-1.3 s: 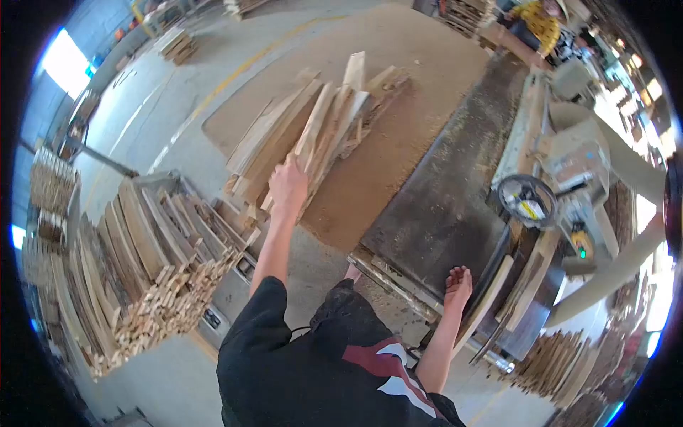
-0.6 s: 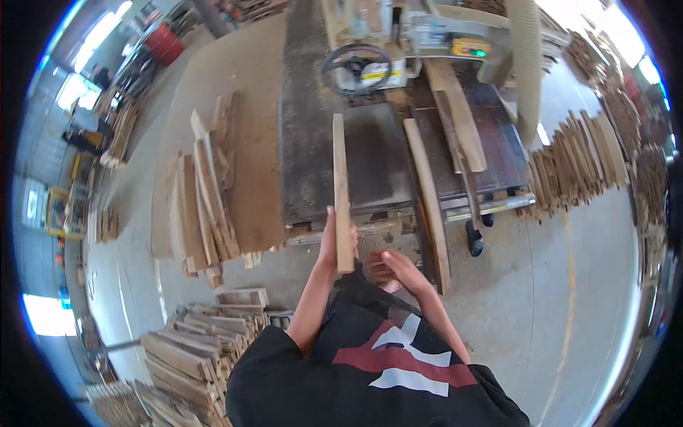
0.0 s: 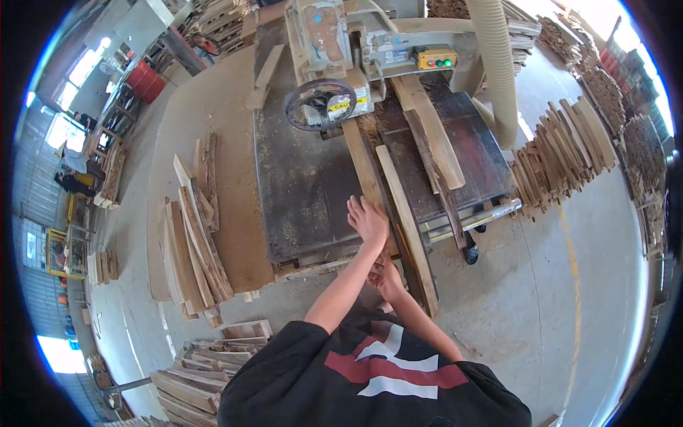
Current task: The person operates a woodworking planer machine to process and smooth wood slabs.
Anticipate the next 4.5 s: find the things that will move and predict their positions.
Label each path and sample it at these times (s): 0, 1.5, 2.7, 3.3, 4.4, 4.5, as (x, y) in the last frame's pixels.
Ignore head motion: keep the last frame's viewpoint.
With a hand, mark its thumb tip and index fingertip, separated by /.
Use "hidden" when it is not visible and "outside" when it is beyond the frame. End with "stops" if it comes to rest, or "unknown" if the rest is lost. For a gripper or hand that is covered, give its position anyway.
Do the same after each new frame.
narrow light wood plank: (366, 181) (351, 139) hidden hidden hidden hidden
flat pale wood plank: (267, 75) (241, 78) (361, 198) (344, 163) (323, 135) (321, 141)
left hand: (376, 205)/(360, 197) (260, 112)/(242, 107) (382, 241)/(362, 229) (371, 187)/(348, 183) (349, 146)/(332, 143) (331, 155)/(322, 151)
right hand: (386, 251)/(369, 261) (356, 153)/(349, 165) (387, 272)/(379, 273) (375, 222)/(365, 236) (361, 174)/(356, 186) (358, 167)/(354, 179)

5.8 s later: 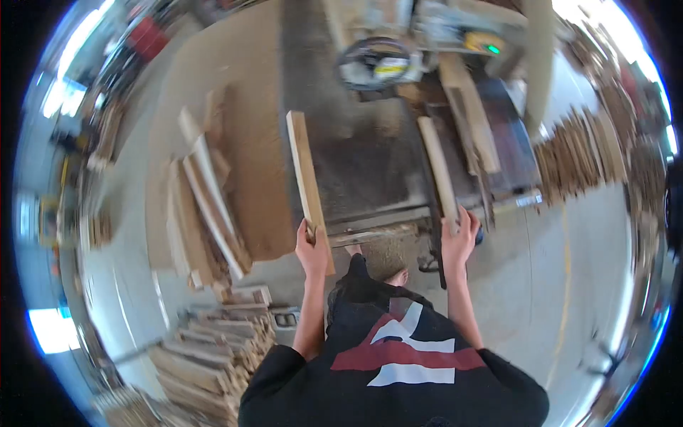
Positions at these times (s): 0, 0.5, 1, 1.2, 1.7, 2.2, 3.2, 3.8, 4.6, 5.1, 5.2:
slim tan wood plank: (308, 190) (334, 182) (328, 182) (330, 184) (325, 192) (393, 176) (397, 108) (390, 98) hidden hidden hidden
long curved wood strip: (441, 176) (417, 176) (342, 182) (343, 184) (356, 179) (449, 198) (437, 173) (438, 179) stops
tapered light wood stick: hidden hidden hidden hidden hidden hidden hidden (190, 195) (228, 223) (293, 180) (301, 172)
wide white-edged wood slab: (218, 194) (218, 194) (218, 194) (218, 194) (218, 194) (218, 194) (218, 194) (209, 185) (240, 193) stops
left hand: (322, 226)/(310, 216) (346, 229)/(335, 218) (348, 231)/(334, 218) (348, 232)/(336, 217) (331, 229)/(317, 218) (406, 220)/(394, 207) (398, 114)/(386, 106) (220, 221)/(203, 220) (231, 225)/(238, 211) (279, 183)/(300, 167) (291, 175)/(316, 162)
right hand: (449, 220)/(462, 210) (429, 226)/(439, 214) (351, 209)/(355, 198) (356, 218)/(360, 208) (385, 237)/(391, 240) (461, 278)/(470, 269) (451, 240)/(460, 229) (455, 234)/(467, 227) (459, 234)/(464, 233) (370, 226)/(361, 222) (334, 226)/(336, 222)

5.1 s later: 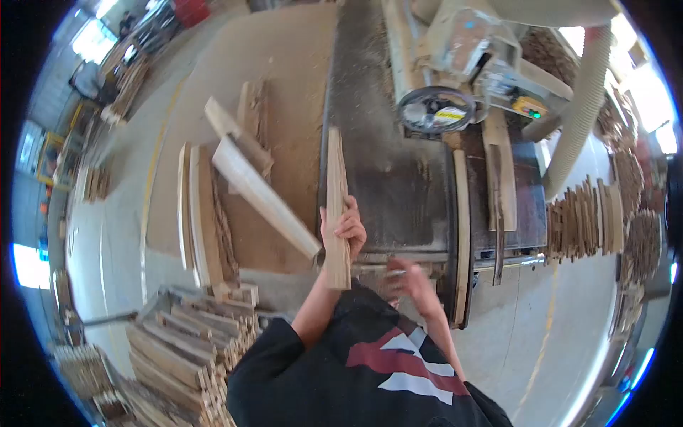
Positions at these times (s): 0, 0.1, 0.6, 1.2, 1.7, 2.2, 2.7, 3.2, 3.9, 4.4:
tapered light wood stick: (337, 208) (349, 203) (345, 150) outside stops
wide white-edged wood slab: (266, 199) (266, 199) (263, 192) (265, 197) (343, 229) (414, 222) (431, 179) (434, 167) (431, 170) (428, 157)
left hand: (321, 206)/(348, 197) (337, 203)/(367, 197) (282, 204)/(268, 199) (289, 212)/(256, 210) (355, 262)/(349, 248) (427, 251)/(407, 232) (449, 199)/(422, 184) (444, 179)/(418, 164) (446, 185)/(421, 173) (431, 147)/(419, 142)
right hand: (405, 269)/(393, 262) (373, 265)/(370, 258) (353, 211)/(355, 210) (305, 175)/(304, 174) (376, 299)/(367, 298) (427, 297)/(419, 298) (444, 251)/(429, 263) (443, 231)/(430, 243) (442, 235)/(430, 245) (442, 194)/(431, 205)

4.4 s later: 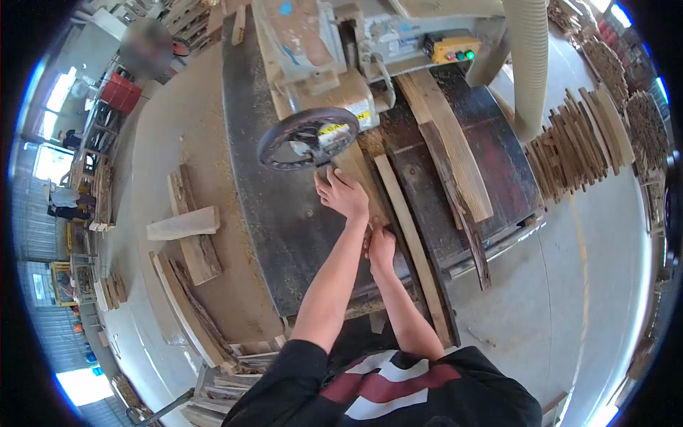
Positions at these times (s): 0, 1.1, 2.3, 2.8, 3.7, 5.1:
pale tapered wood slab: (184, 224) (223, 247) (366, 207) (356, 177) hidden hidden
broad bark-edged wood slab: (194, 235) (194, 235) (194, 235) (194, 235) (227, 260) (365, 248)
left hand: (338, 171)/(326, 170) (239, 287)/(249, 289) (388, 246)/(355, 239) (347, 183)/(331, 174) (224, 295)/(216, 300) (382, 349)/(367, 313)
right hand: (375, 219)/(366, 238) (364, 242)/(359, 242) (395, 280)/(385, 293) (370, 213)/(363, 223) (362, 221)/(353, 221) (401, 319)/(394, 314)

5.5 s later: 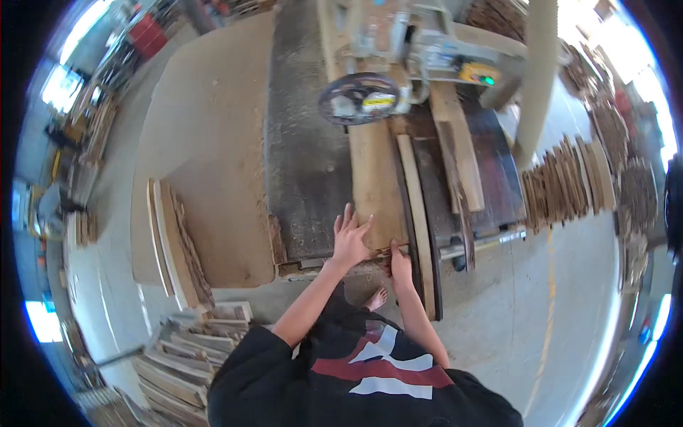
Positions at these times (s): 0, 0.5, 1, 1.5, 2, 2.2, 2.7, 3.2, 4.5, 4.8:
broad bark-edged wood slab: (377, 184) (373, 148) (370, 122) hidden hidden hidden hidden hidden hidden hidden
curved tan wood plank: (176, 243) (176, 243) (176, 243) (216, 232) (379, 221) (391, 213) (384, 177) (377, 156) hidden hidden
knotted wood plank: hidden hidden hidden (183, 251) (183, 251) (183, 251) (183, 251) (183, 251) (303, 242) (363, 222)
left hand: (375, 251)/(373, 217) (329, 199)/(318, 177) (185, 286)/(162, 286) (218, 253)/(214, 242) (377, 254)/(369, 238) (396, 253)/(377, 236) (384, 189)/(365, 174) (371, 146)/(355, 130) (305, 259)/(305, 252) (376, 242)/(356, 231)
right hand: (393, 243)/(387, 253) (386, 171)/(379, 184) (370, 131)/(364, 141) (355, 244)/(350, 249) (381, 295)/(373, 293) (408, 287)/(389, 286) (394, 234)/(381, 246) (387, 183)/(376, 197) (364, 289)/(347, 290) (390, 290)/(379, 286)

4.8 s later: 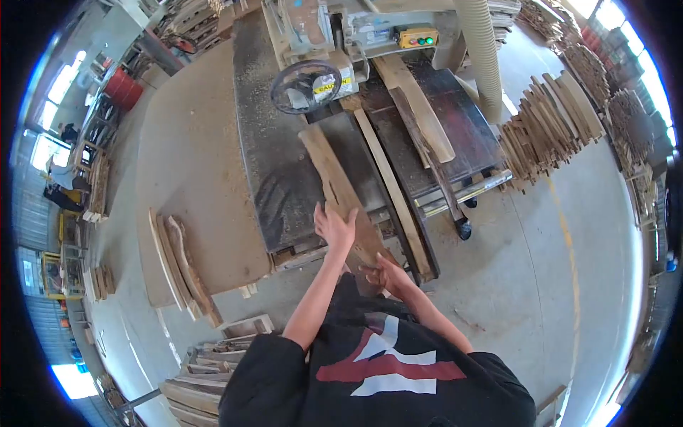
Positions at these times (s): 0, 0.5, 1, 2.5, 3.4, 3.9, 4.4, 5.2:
knotted wood plank: (343, 200) (343, 142) (297, 139) hidden hidden hidden hidden hidden
wavy bark-edged wood plank: (192, 271) (192, 271) (192, 271) (353, 197) (307, 134) hidden hidden hidden
slender curved wood plank: (176, 265) (176, 265) (176, 265) (176, 265) (176, 265) (176, 265) (193, 257) (357, 169)
left hand: (352, 210)/(331, 204) (350, 147)/(324, 146) (322, 139)/(309, 129) (364, 241)/(345, 222) (312, 133)/(305, 130) (199, 266)/(195, 263) (230, 273)/(213, 274) (371, 221)/(355, 196)
right hand: (377, 255)/(369, 255) (369, 196)/(361, 213) (351, 149)/(346, 165) (375, 261)/(365, 263) (354, 145)/(348, 163) (338, 110)/(334, 121) (331, 211)/(330, 216) (382, 234)/(374, 246)

